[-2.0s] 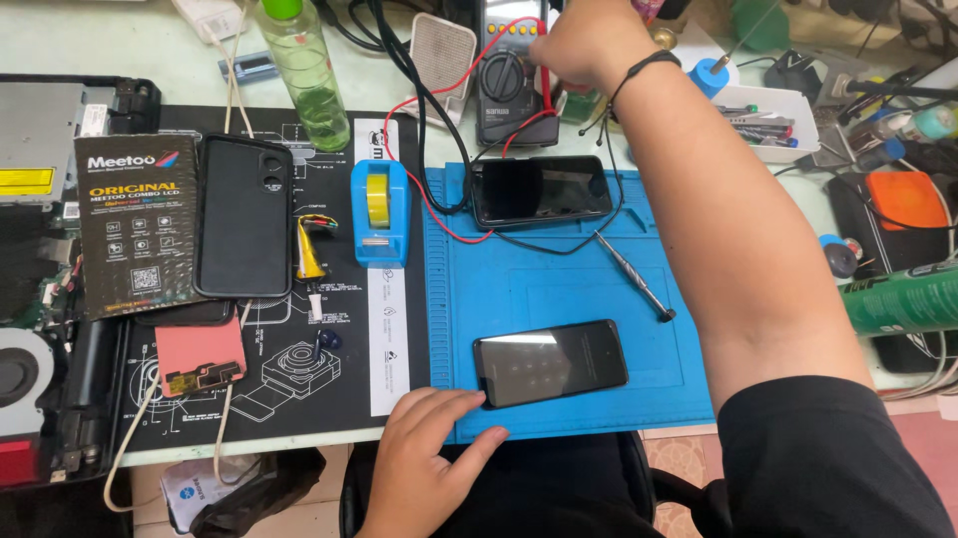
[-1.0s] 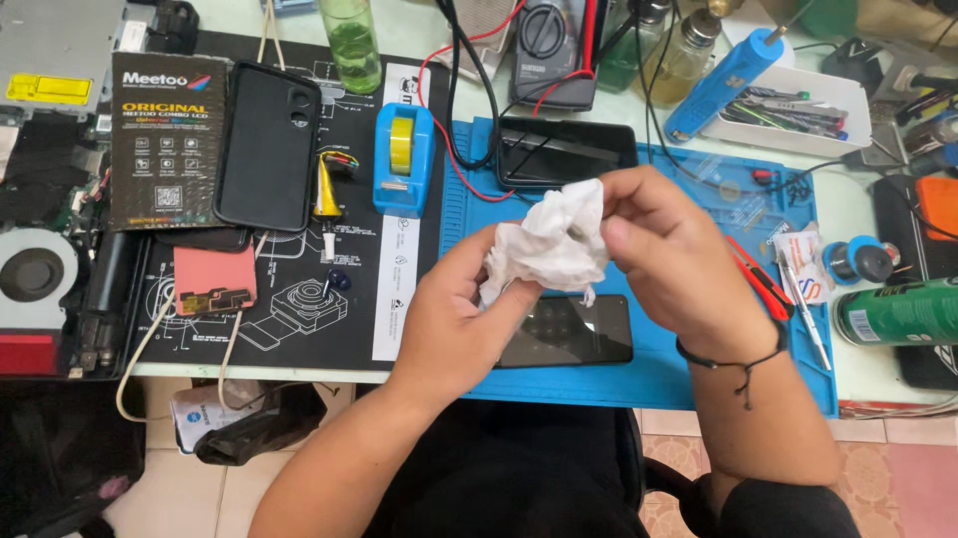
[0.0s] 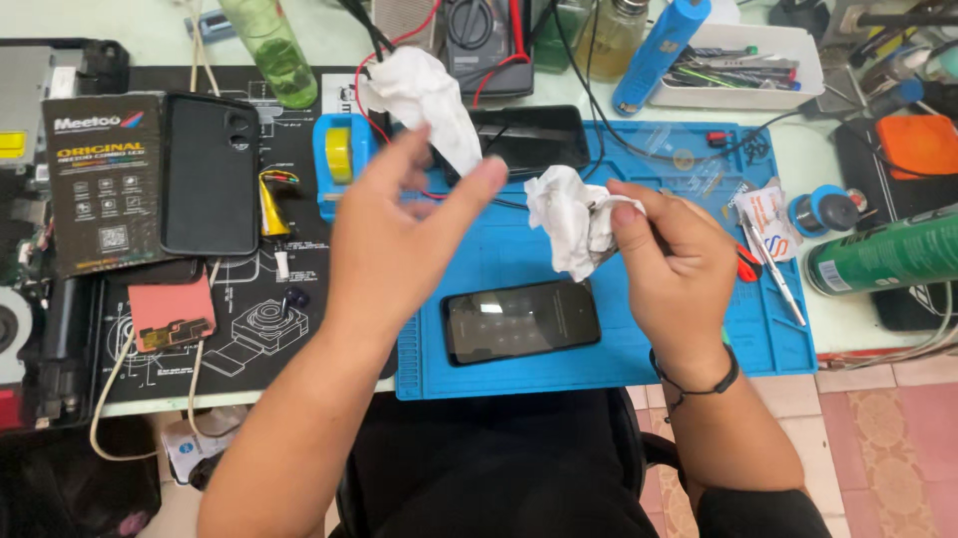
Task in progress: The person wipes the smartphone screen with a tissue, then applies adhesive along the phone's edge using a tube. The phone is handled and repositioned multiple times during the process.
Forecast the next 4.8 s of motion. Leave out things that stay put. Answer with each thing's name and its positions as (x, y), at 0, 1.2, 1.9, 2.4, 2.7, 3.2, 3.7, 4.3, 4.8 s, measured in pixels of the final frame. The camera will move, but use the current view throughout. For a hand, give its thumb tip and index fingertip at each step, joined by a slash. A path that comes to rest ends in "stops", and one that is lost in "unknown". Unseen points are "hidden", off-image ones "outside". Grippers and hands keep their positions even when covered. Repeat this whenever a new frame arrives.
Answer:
white tissue: (573, 220) (506, 272) (497, 310) (537, 282) (546, 354) (556, 377) (552, 371) (556, 367) (654, 161)
white tissue: (427, 102) (450, 157) stops
left hand: (493, 190)/(427, 139) (439, 253)/(455, 229) (440, 279)/(445, 272) (501, 334)/(495, 289) (470, 339)/(478, 329) (519, 386)/(529, 366) (509, 396)/(515, 355) (511, 376)/(509, 347) (398, 312)/(385, 304)
right hand: (612, 208)/(611, 186) (588, 313)/(544, 258) (554, 302)/(547, 296) (555, 300)/(546, 250) (554, 366)/(552, 343) (564, 397)/(560, 344) (552, 362)/(547, 331) (555, 363)/(546, 343) (643, 167)/(667, 162)

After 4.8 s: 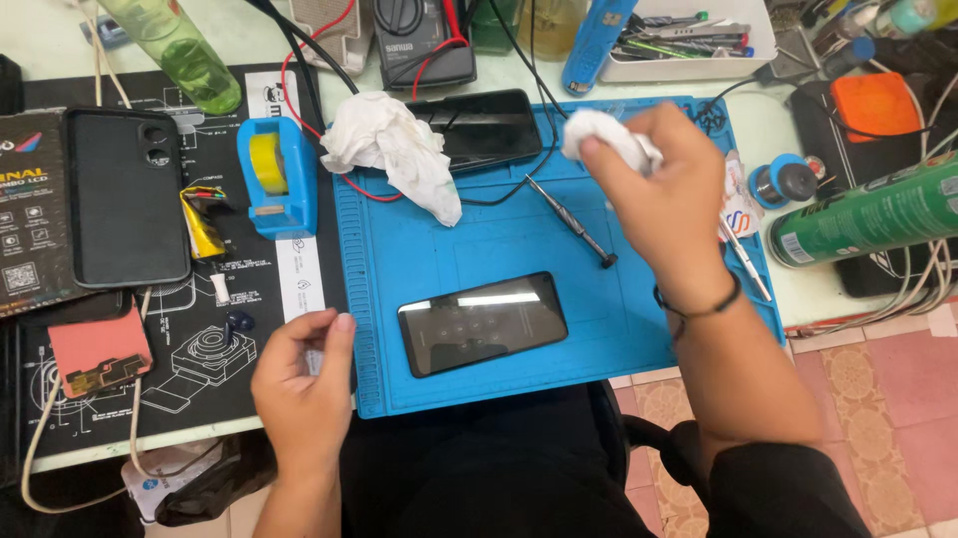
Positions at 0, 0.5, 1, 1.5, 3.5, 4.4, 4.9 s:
white tissue: (606, 139) (527, 36) outside outside (545, 0) (593, 328) (558, 274)
left hand: (346, 325)/(332, 317) (362, 325)/(345, 326) (357, 329)/(340, 332) (351, 330)/(334, 333) (383, 353)/(363, 355) (555, 408)/(536, 322) (549, 390)/(534, 306)

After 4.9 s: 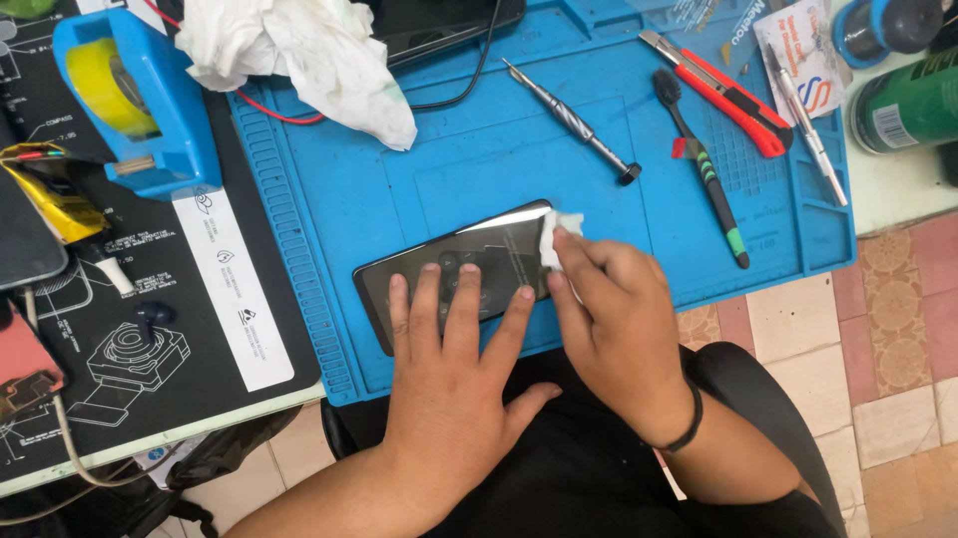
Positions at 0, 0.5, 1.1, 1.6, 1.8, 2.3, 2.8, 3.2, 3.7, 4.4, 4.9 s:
white tissue: (558, 239) (560, 215) (548, 205) (482, 204) (354, 248) (445, 212) (454, 212) (520, 185) (561, 181) (608, 311) (622, 307)
left hand: (555, 393)/(527, 291) (552, 382)/(524, 280) (554, 405)/(520, 295) (549, 412)/(512, 287) (554, 406)/(519, 278) (550, 397)/(522, 273) (573, 402)/(539, 274) (579, 401)/(547, 268) (587, 413)/(554, 283) (512, 284)/(484, 249) (518, 284)/(488, 250)
right hand: (552, 272)/(556, 229) (556, 252)/(556, 211) (549, 254)/(541, 203) (515, 236)/(480, 215) (407, 268)/(367, 260) (497, 221)/(436, 219) (503, 215)/(452, 221) (557, 193)/(502, 196) (618, 196)/(562, 187) (649, 332)/(603, 322) (653, 336)/(612, 320)

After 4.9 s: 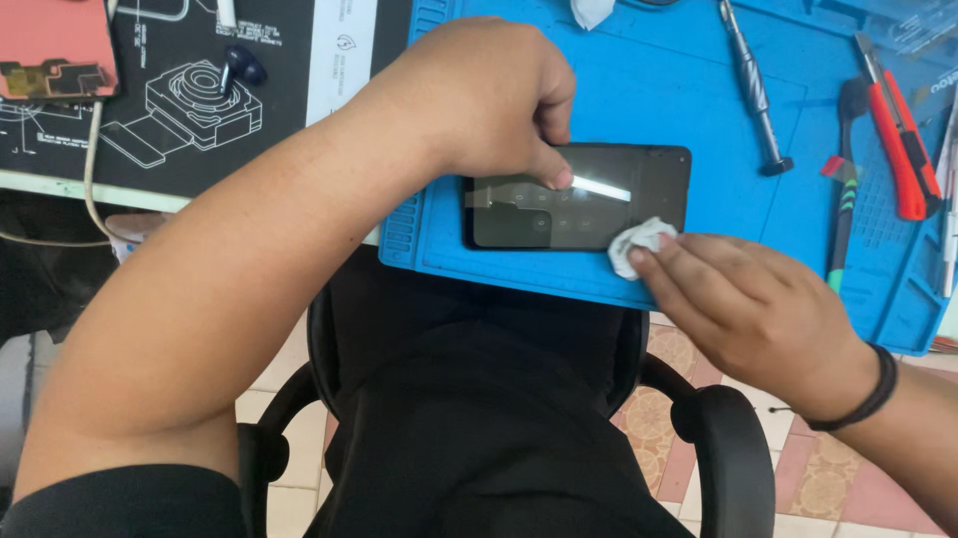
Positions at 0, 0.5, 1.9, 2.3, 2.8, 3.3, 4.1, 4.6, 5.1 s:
white tissue: (639, 245) (539, 245) (642, 232) (504, 250) (596, 259) (688, 262) (590, 259) (714, 240) (815, 276)
left hand: (555, 184)/(542, 141) (563, 188)/(552, 144) (573, 175)/(558, 130) (569, 190)/(556, 147) (576, 195)/(563, 151) (588, 197)/(573, 147) (579, 198)/(564, 151) (580, 196)/(566, 150) (594, 261)/(587, 172)
right hand: (653, 285)/(626, 251) (575, 276)/(548, 248) (646, 250)/(636, 231) (535, 280)/(517, 252) (604, 274)/(594, 255) (687, 274)/(671, 262) (606, 283)/(594, 259) (731, 264)/(706, 239) (813, 266)/(834, 263)

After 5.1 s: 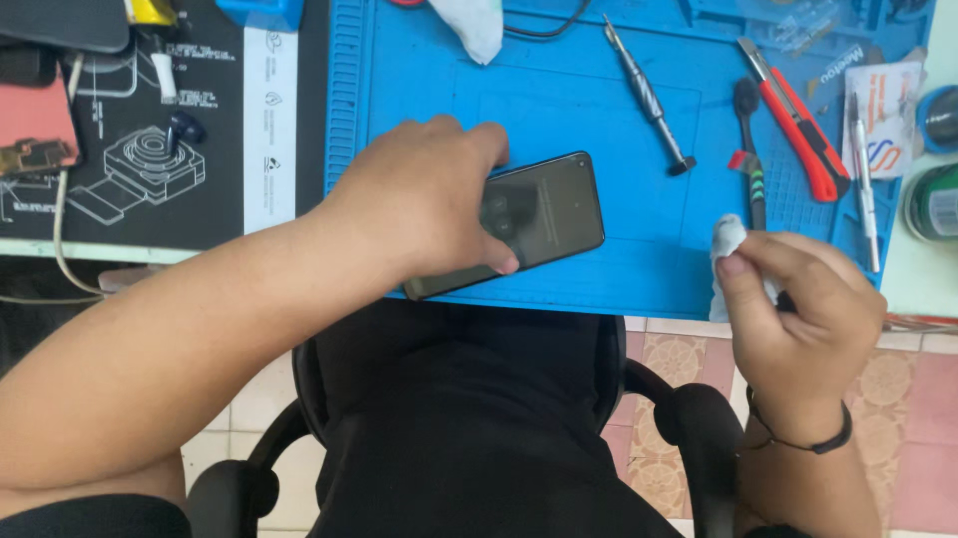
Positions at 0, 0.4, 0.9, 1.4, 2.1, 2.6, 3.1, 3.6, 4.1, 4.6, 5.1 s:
black smartphone: (506, 224) (477, 150) (415, 138) (406, 126) (411, 155) (459, 167) (422, 152) stops
white tissue: (726, 257) (679, 239) (662, 227) (664, 226) (670, 229) (663, 229) (554, 241) (525, 144) (529, 181) (534, 224) (568, 197)
left hand: (506, 264)/(490, 179) (493, 182)/(485, 100) (406, 133)/(407, 110) (396, 112)/(398, 97) (399, 149)/(377, 105) (474, 261)/(431, 203) (484, 301)/(493, 207) (446, 289)/(455, 178) (449, 289)/(457, 174) (465, 294)/(473, 172) (482, 309)/(486, 186)
right hand: (724, 248)/(741, 242) (704, 223)/(707, 211) (674, 210)/(682, 200) (672, 206)/(686, 192) (660, 217)/(683, 196) (653, 217)/(682, 189) (554, 246)/(572, 211) (505, 164)/(514, 130) (508, 181)/(516, 151) (518, 205)/(527, 175) (541, 195)/(548, 174)

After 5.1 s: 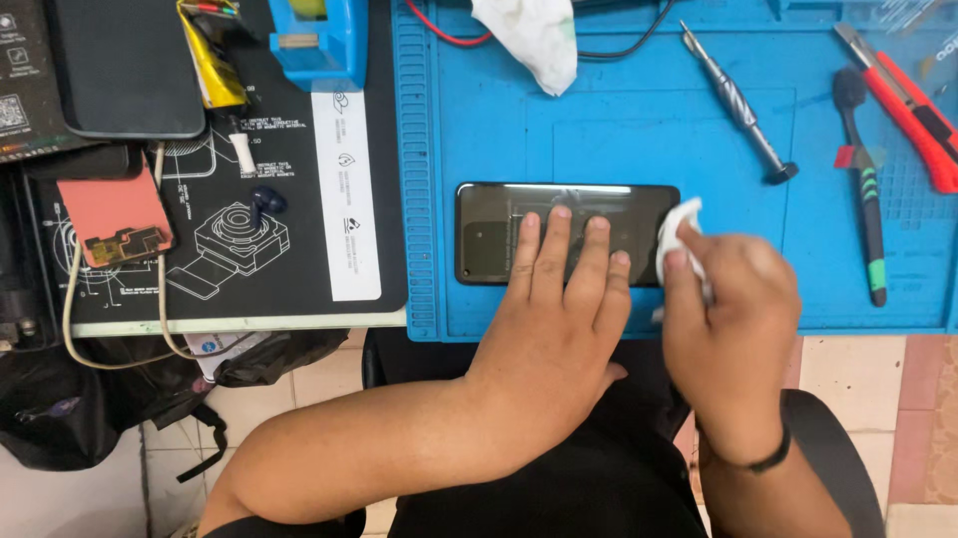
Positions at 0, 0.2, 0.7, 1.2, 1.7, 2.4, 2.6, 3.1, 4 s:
black smartphone: (567, 235) (567, 235) (567, 235) (567, 235) (587, 246) (615, 290) (602, 291) (588, 291) (577, 291)
white tissue: (678, 239) (679, 226) (663, 284) (625, 372) (877, 153) stops
left hand: (619, 374)/(618, 255) (620, 381)/(619, 260) (608, 377)/(611, 255) (617, 373)/(616, 253) (598, 309)/(619, 177) (605, 335)/(593, 246) (589, 314)/(572, 253) (570, 310)/(549, 262) (555, 305)/(539, 258)
right hand: (670, 254)/(676, 233) (674, 252)/(680, 232) (660, 283)/(665, 258) (667, 371)/(661, 342) (727, 283)/(765, 234) (650, 334)/(687, 293) (637, 340)/(679, 294) (616, 329)/(659, 290) (604, 334)/(643, 289)

